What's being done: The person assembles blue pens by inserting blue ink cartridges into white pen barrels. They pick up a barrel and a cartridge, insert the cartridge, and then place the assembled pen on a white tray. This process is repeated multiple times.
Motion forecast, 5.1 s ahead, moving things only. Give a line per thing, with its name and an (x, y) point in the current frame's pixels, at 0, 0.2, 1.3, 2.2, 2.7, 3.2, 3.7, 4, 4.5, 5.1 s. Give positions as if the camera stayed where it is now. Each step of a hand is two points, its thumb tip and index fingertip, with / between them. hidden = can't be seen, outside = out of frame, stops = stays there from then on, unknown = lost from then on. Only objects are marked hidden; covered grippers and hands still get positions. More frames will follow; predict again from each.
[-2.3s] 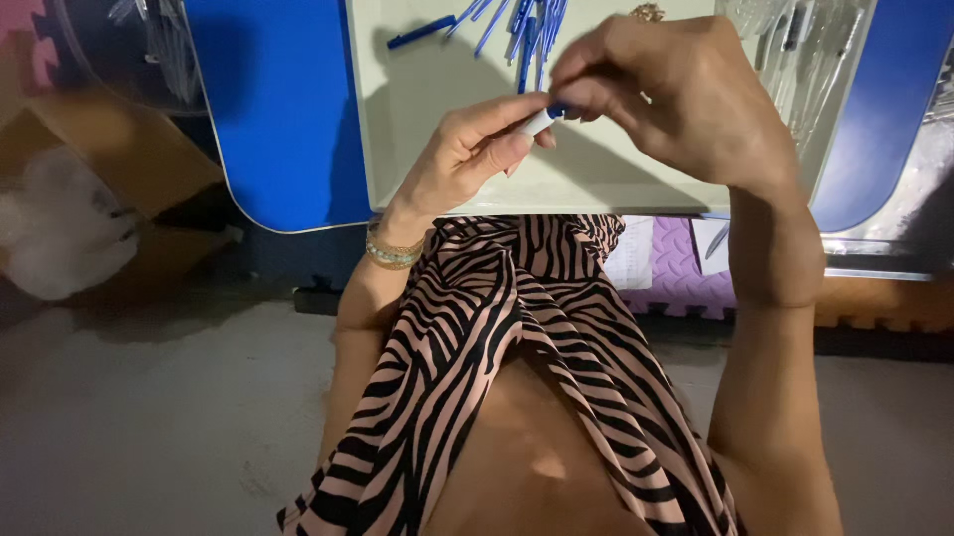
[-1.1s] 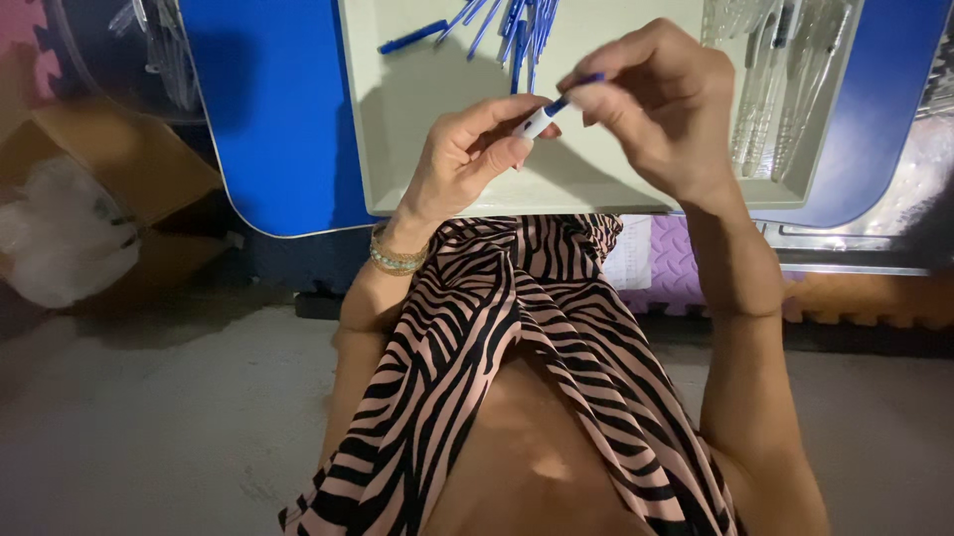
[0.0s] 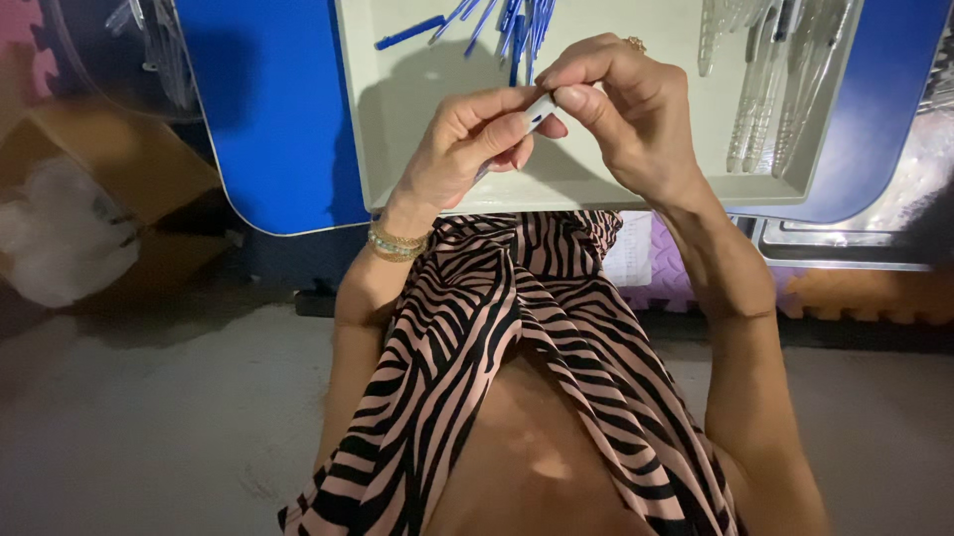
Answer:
thin blue ink cartridge: hidden hidden hidden (527, 109) (425, 107) (333, 40) (367, 48) (392, 58) (438, 68) (391, 45)
small metal spring: hidden hidden hidden hidden hidden hidden (477, 80) (473, 89) (503, 105) (468, 77)
left hand: (525, 122)/(555, 90) (519, 121)/(546, 84) outside/(195, 16) (537, 120)/(546, 103) (427, 86)/(448, 58) (382, 50)/(401, 43) (409, 64)/(420, 48) (441, 77)/(457, 61) (472, 92)/(487, 71) (428, 67)/(440, 42)
right hand: (561, 88)/(550, 84) (555, 91)/(544, 76) (531, 22)/outside (535, 119)/(547, 122) unknown

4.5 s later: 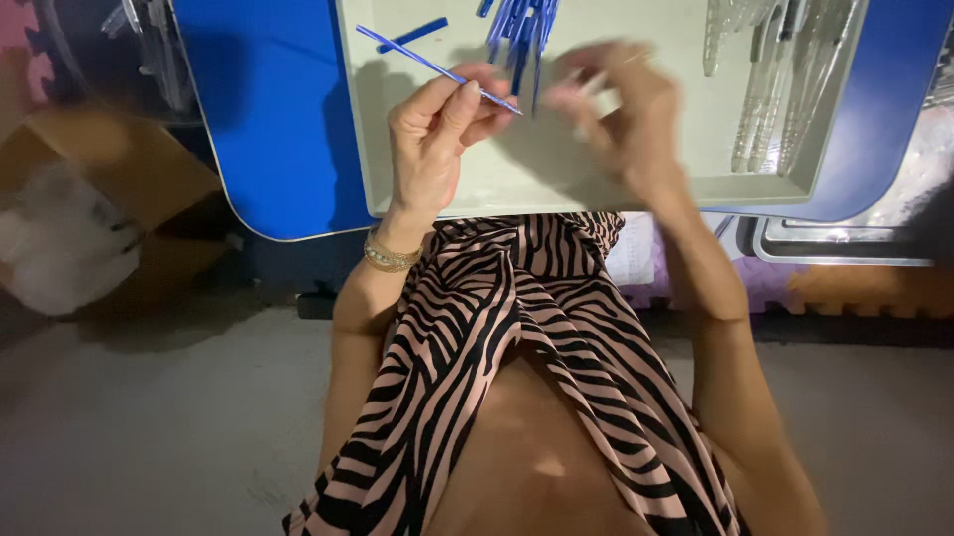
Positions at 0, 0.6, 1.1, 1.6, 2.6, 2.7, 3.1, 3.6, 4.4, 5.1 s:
thin blue ink cartridge: (440, 70) (393, 48) (389, 49) (446, 49) hidden hidden hidden hidden hidden hidden
small metal spring: (507, 107) (471, 78) (464, 82) hidden hidden hidden hidden hidden hidden hidden
clear pen barrel with white top: hidden (631, 54) (567, 114) (516, 118) (497, 118) (502, 117) (514, 123) (518, 136) (520, 141) (521, 145)
dark blue pen plunger: hidden hidden hidden hidden outside (621, 5) (621, 33) (597, 54) (580, 75) (571, 95)
left hand: (475, 94)/(490, 72) (430, 69)/(442, 44) (425, 70)/(433, 45) (465, 94)/(462, 44) (506, 122)/(498, 65) (511, 122)/(502, 62) (517, 130)/(537, 81) (526, 137)/(543, 82) (528, 145)/(545, 90) (533, 151)/(550, 98)
right hand: (556, 91)/(558, 75) (647, 91)/(643, 71) (593, 130)/(592, 109) (541, 139)/(537, 124) (664, 17)/(658, 13) (618, 33)/(637, 18) (589, 74)/outside (596, 52)/(613, 15) (573, 83)/(582, 30) (568, 85)/(598, 69)

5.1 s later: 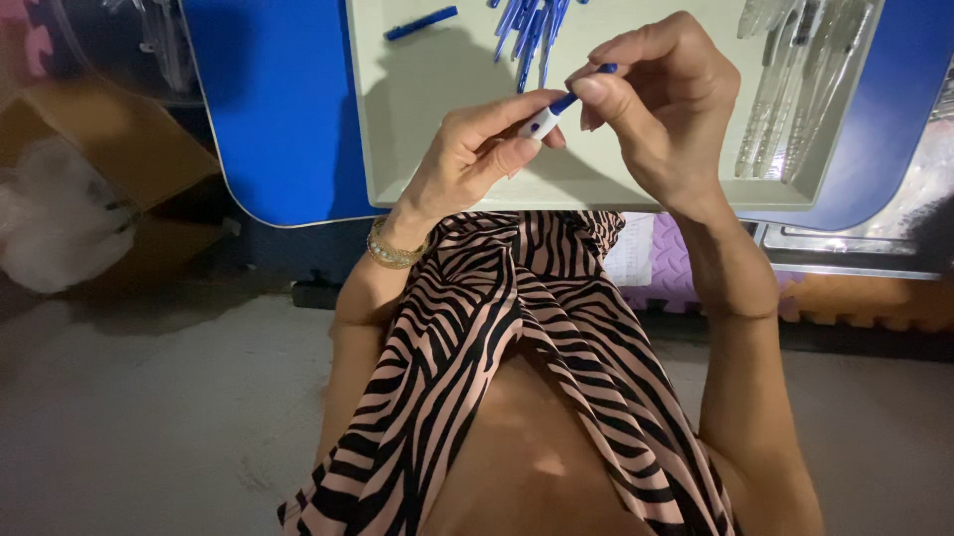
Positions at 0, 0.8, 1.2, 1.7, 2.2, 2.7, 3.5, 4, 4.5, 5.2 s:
clear pen barrel with white top: (526, 140) (532, 143) (535, 134) (525, 139) (526, 127) (524, 132) (539, 120) (532, 116) (540, 121) (539, 131)
dark blue pen plunger: (580, 91) (585, 99) (563, 97) (573, 72) (569, 81) (578, 74) (579, 83) (582, 74) (589, 87) (596, 76)
left hand: (538, 146)/(558, 93) (541, 147)/(562, 102) (538, 139)/(561, 102) (543, 140)/(570, 87) (528, 129)/(561, 95) (531, 118)/(567, 109) (546, 131)/(553, 89) (548, 131)/(546, 89) (553, 136)/(557, 93) (544, 115)/(574, 129)
right hand: (578, 80)/(608, 65) (588, 96)/(602, 77) (571, 107)/(568, 81) (579, 54)/(572, 54) (570, 65)/(581, 77) (586, 62)/(575, 55) (585, 81)/(588, 77) (583, 73)/(597, 61) (596, 83)/(595, 78) (605, 72)/(602, 71)

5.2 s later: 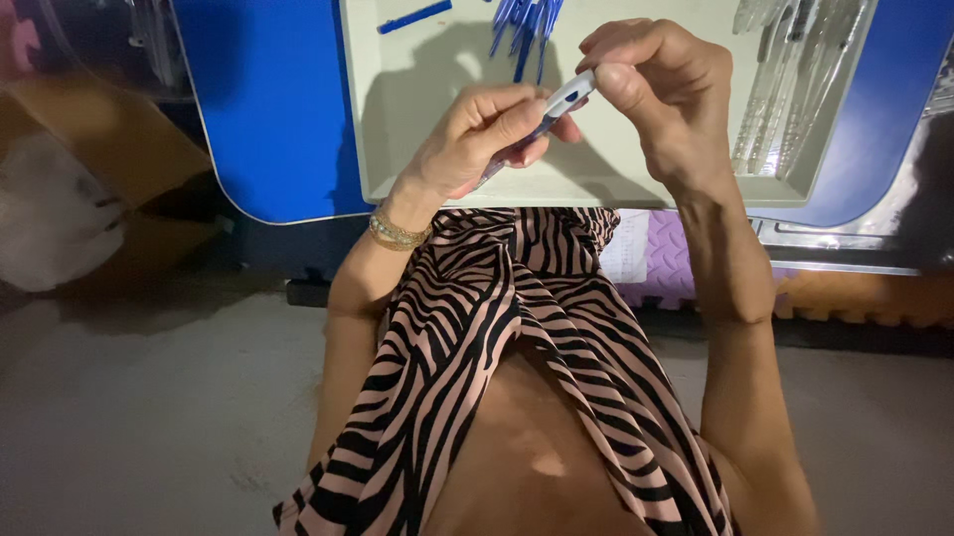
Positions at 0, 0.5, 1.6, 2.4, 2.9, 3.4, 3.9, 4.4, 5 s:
clear pen barrel with white top: (535, 128) (534, 124) (539, 123) (516, 127) (515, 138) (525, 127) (529, 140) stops
dark blue pen plunger: (592, 73) (586, 60) (594, 55) (561, 58) (559, 88) (562, 73) (577, 82) (577, 80) (579, 88)
left hand: (540, 112)/(570, 126) (533, 107)/(567, 95) (542, 107)/(574, 106) (516, 105)/(540, 125) (512, 128)/(536, 151) (523, 118)/(560, 103) (534, 117)/(561, 140) (533, 118)/(573, 122) (537, 118)/(573, 120)
right hand: (601, 69)/(598, 68) (595, 70)/(596, 55) (615, 43)/(613, 7) (592, 65)/(571, 40) (572, 75)/(564, 71) (574, 82)/(568, 67) (578, 70)/(593, 76) (581, 68)/(588, 70) (586, 89)/(572, 74)

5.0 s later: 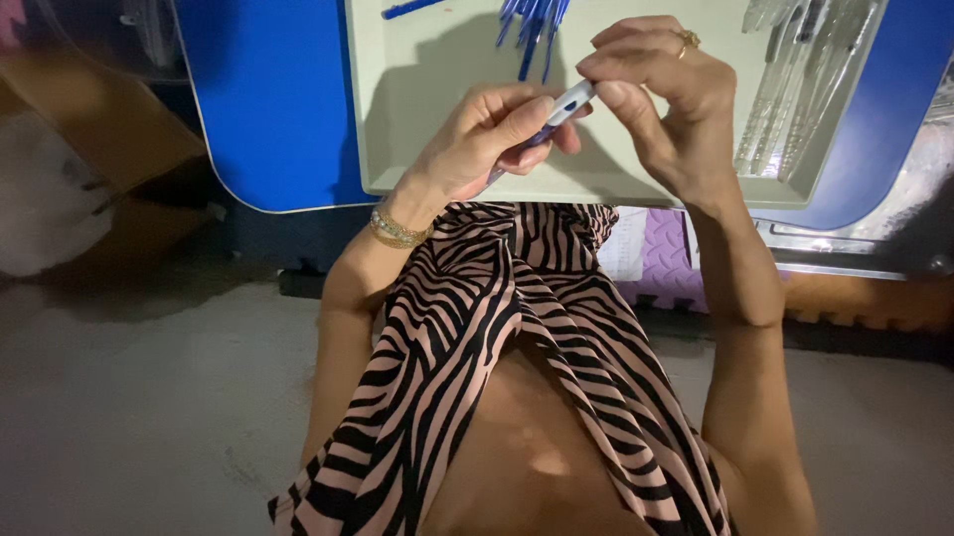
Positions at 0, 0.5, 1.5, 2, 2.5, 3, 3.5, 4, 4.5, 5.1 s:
clear pen barrel with white top: (543, 131) (539, 124) (528, 120) (534, 120) (540, 122) (542, 126) (545, 124) (551, 113) (558, 99) (561, 95)
dark blue pen plunger: (590, 83) (598, 78) (585, 48) (583, 59) (589, 65) (593, 69) (596, 74) (599, 56) (609, 28) (616, 20)
left hand: (546, 113)/(582, 116) (526, 132)/(553, 137) (520, 100)/(559, 118) (533, 94)/(576, 109) (540, 103)/(572, 121) (546, 105)/(567, 130) (544, 109)/(558, 135) (552, 95)/(582, 104) (552, 82)/(596, 91) (553, 86)/(588, 105)
right hand: (597, 85)/(583, 70) (604, 71)/(596, 73) (615, 53)/(596, 22) (605, 75)/(586, 44) (595, 55)/(603, 54) (585, 67)/(605, 67) (591, 67)/(606, 73) (596, 31)/(620, 47) (633, 30)/(611, 19) (652, 24)/outside

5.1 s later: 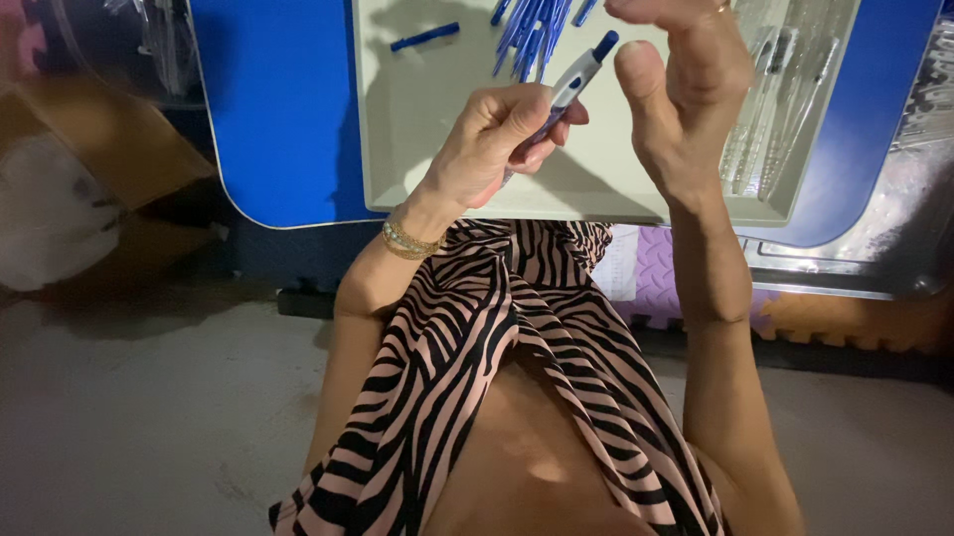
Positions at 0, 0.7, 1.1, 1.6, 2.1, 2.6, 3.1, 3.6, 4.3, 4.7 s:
clear pen barrel with white top: (555, 115) (544, 118) (547, 121) (549, 129) (550, 132) (548, 129) (546, 132) (552, 128) (550, 142) (548, 148)
dark blue pen plunger: (604, 48) (590, 53) (594, 64) (595, 76) (599, 84) (604, 71) (594, 81) (619, 71) (622, 76) (622, 86)
left hand: (547, 106)/(580, 125) (537, 103)/(566, 123) (546, 103)/(573, 130) (548, 112)/(569, 140) (548, 118)/(576, 141) (553, 118)/(579, 129) (549, 118)/(577, 131) (549, 125)/(573, 132) (548, 128)/(580, 149) (543, 134)/(583, 145)
right hand: (635, 48)/(621, 12) (624, 55)/(599, 46) (607, 51)/(603, 41) (593, 68)/(600, 59) (604, 67)/(610, 71) (582, 79)/(611, 86) (590, 77)/(602, 81) (660, 30)/(648, 44) (632, 66)/(622, 43) (632, 76)/(619, 58)

